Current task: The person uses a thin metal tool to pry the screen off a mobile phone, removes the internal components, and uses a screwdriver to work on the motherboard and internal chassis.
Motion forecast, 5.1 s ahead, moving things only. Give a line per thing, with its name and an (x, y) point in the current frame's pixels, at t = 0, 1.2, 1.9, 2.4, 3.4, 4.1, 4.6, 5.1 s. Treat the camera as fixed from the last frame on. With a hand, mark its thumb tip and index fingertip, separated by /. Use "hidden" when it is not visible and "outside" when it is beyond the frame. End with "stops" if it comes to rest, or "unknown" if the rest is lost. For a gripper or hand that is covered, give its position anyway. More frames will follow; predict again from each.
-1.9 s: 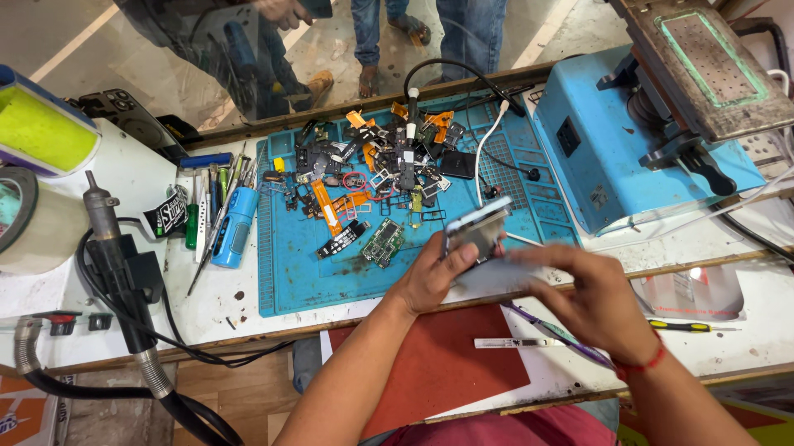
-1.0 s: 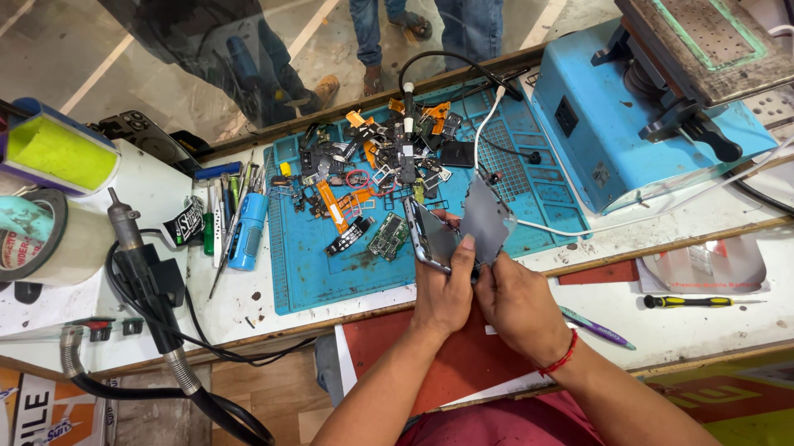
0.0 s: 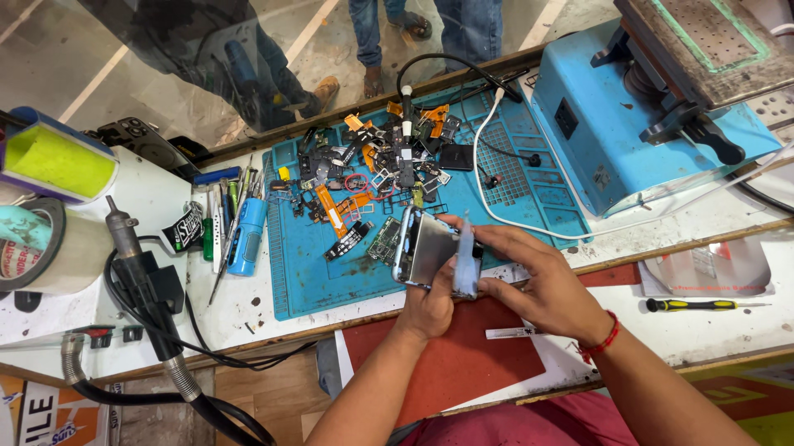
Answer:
opened smartphone chassis: (431, 251) (437, 243) (420, 249) (402, 250) (412, 364) (470, 343) (453, 348) (449, 349)
gray phone back panel: (466, 258) (529, 311) (500, 331) (516, 413) (427, 239) stops
yellow and black screwdriver: (700, 305) (700, 305) (700, 305) (700, 305) (700, 305) (702, 303) (537, 327) (466, 310)
thin flat metal pry tool: (515, 332) (515, 332) (515, 332) (515, 332) (508, 331) (602, 334) stops
left hand: (451, 259)/(454, 226) (433, 235)/(463, 223) (419, 243)/(445, 222) (382, 245)/(419, 217) (427, 359)/(429, 315) (434, 358)/(419, 326) (426, 389)/(394, 340) (431, 384)/(401, 338)
right hand: (481, 288)/(474, 233) (505, 316)/(511, 299) (510, 344)/(524, 344) (538, 402)/(540, 394) (526, 354)/(511, 332) (697, 316)/(703, 302) (536, 314)/(531, 284) (471, 308)/(491, 295)

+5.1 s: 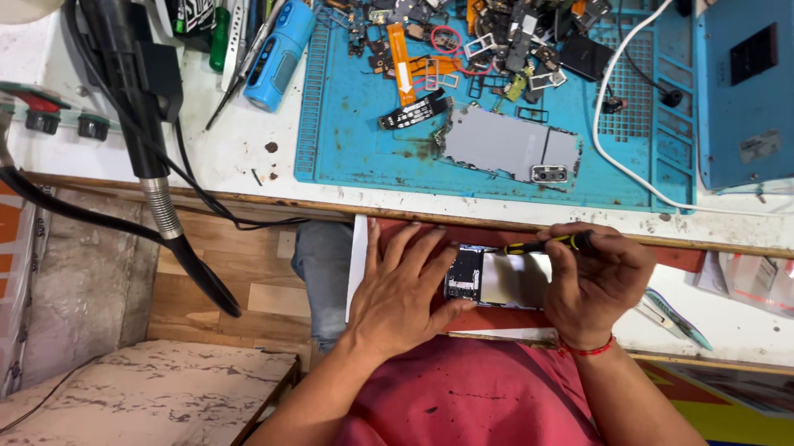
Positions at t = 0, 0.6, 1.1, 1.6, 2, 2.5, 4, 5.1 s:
opened smartphone chassis: (502, 278) (505, 278) (506, 285) (511, 289) stops
yellow and black screwdriver: (546, 244) (542, 250) (527, 256) (516, 257) (507, 259) hidden hidden (503, 256)
left hand: (471, 307)/(450, 247) (471, 305)/(454, 250) (469, 309)/(454, 250) (473, 284)/(463, 248) (466, 255)/(467, 251) (458, 252)/(456, 250) (466, 259)/(475, 252) (417, 245)/(433, 225)
right hand: (552, 244)/(597, 240) (548, 256)/(592, 251) (515, 268)/(524, 245) (512, 258)/(506, 235) (508, 260)/(513, 239) (511, 257)/(507, 245) (515, 255)/(510, 243) (514, 258)/(509, 238)

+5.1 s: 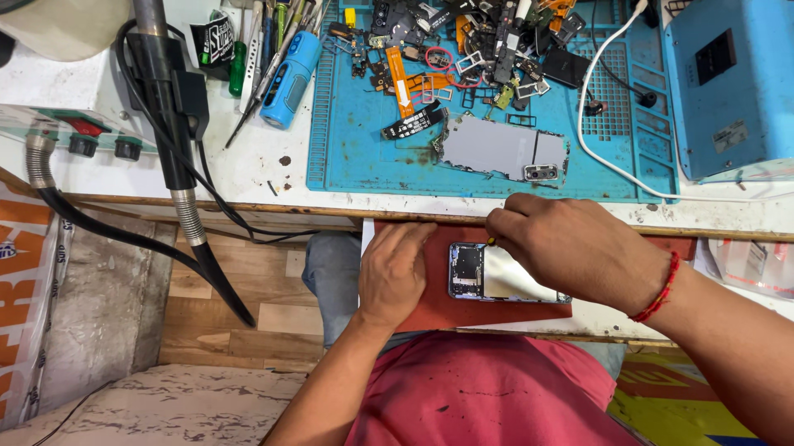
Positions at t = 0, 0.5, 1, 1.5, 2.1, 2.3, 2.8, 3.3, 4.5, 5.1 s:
opened smartphone chassis: (506, 275) (506, 275) (506, 275) (518, 271) (523, 271) (519, 271) (508, 279) (518, 273) (511, 265) (511, 265)
yellow and black screwdriver: (491, 240) (489, 238) (494, 238) (531, 249) (564, 283) (563, 283) (560, 297) (569, 292) (570, 288) (566, 284)
left hand: (416, 243)/(430, 224) (421, 242)/(426, 233) (421, 240)/(429, 228) (467, 255)/(466, 251) (478, 254)/(474, 255) (470, 256)/(467, 258) (459, 259)/(456, 251) (473, 254)/(467, 257) (480, 158)/(474, 152) (418, 196)/(418, 180)
right hand: (503, 246)/(497, 230) (507, 244)/(494, 231) (509, 243)/(499, 227) (541, 257)/(544, 244) (578, 300)/(597, 299) (573, 299)/(593, 298) (572, 315)/(589, 314) (578, 309)/(597, 310) (577, 301)/(598, 302) (576, 296)/(593, 301)

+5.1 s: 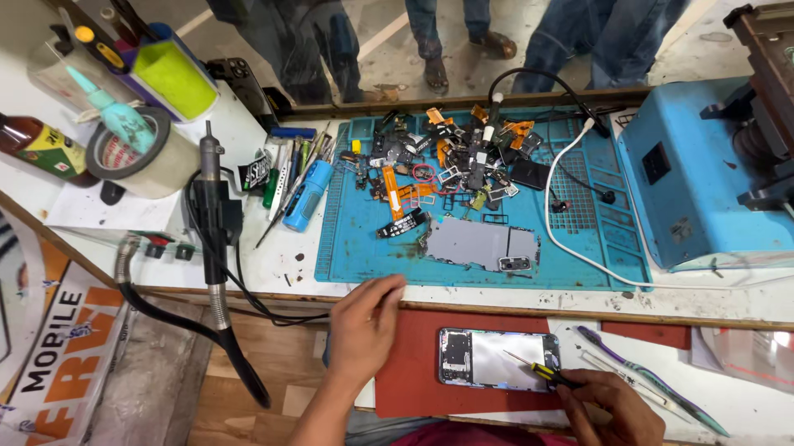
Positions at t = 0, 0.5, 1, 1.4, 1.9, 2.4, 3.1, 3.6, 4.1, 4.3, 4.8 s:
opened smartphone chassis: (499, 359) (499, 359) (482, 354) (481, 353) (482, 355) (477, 358) (488, 357) (493, 358) (492, 354) (491, 355) (502, 352)
yellow and black screwdriver: (551, 374) (528, 359) (496, 371) (491, 357) (489, 357) hidden hidden hidden hidden hidden (517, 336)
left hand: (397, 292)/(397, 279) (394, 344)/(394, 332) (439, 385)/(430, 349) (440, 379)/(430, 345) (441, 379)/(430, 347) (440, 378)/(431, 348) (452, 369)/(441, 339) (452, 374)/(444, 332) (454, 378)/(444, 346) (456, 379)/(446, 350) (463, 350)/(464, 343)
right hand: (563, 387)/(578, 392) (539, 369)/(552, 366) (503, 375)/(512, 374) (497, 365)/(507, 365) (492, 363)/(501, 359) (482, 352)/(468, 343) (487, 340)/(480, 323) (480, 336)/(473, 323) (486, 341)/(474, 327) (489, 340)/(480, 322) (524, 345)/(527, 332)

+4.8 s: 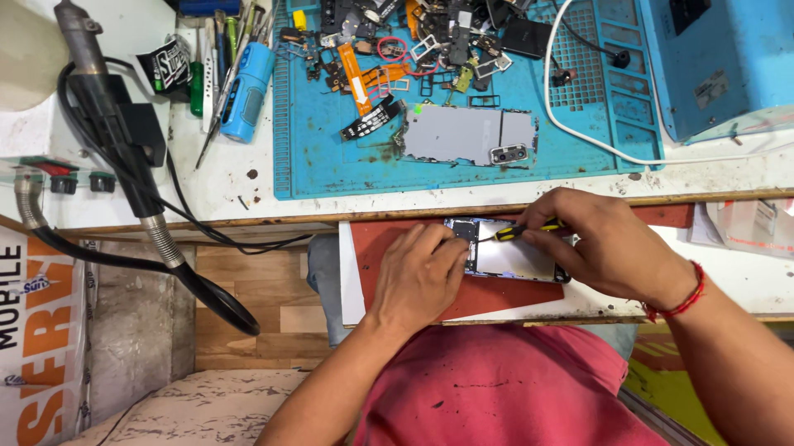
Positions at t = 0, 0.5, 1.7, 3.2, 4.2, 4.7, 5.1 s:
yellow and black screwdriver: (524, 230) (553, 240) (562, 250) (564, 249) (562, 246) (559, 247) (555, 250)
left hand: (462, 254)/(462, 246) (458, 249)/(459, 248) (460, 240)/(458, 237) (462, 242)/(458, 239) (442, 150)/(436, 145) (464, 259)/(461, 231) (461, 260)/(461, 235)
right hand: (532, 240)/(536, 224) (568, 248)/(580, 241) (577, 260)/(592, 255) (574, 259)/(592, 254) (574, 257)/(589, 251) (572, 256)/(590, 250) (565, 262)/(580, 255)

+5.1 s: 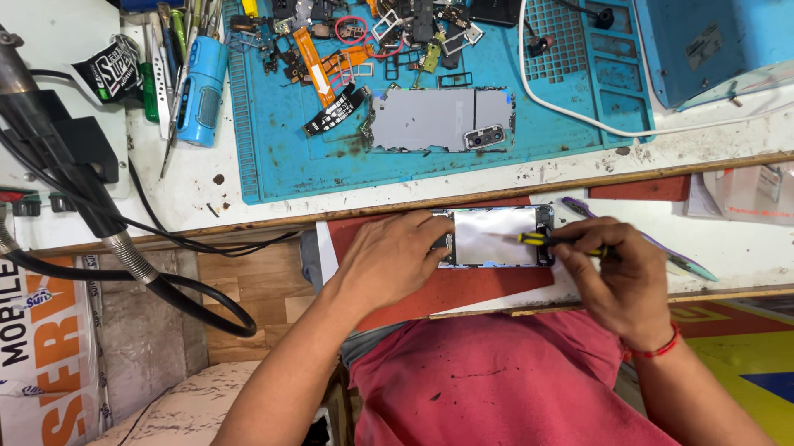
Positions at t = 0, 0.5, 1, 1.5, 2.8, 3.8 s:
yellow and black screwdriver: (548, 240) (509, 252) (497, 241) (533, 250) stops
left hand: (446, 254)/(446, 227) (443, 264)/(439, 228) (443, 265)/(438, 229) (447, 245)/(438, 247) (409, 247)/(424, 215) (440, 260)/(441, 246)
right hand: (559, 253)/(576, 245) (515, 263)/(529, 261) (507, 255)/(519, 249) (551, 260)/(567, 260) (534, 265)/(553, 269) (540, 269)/(557, 272)

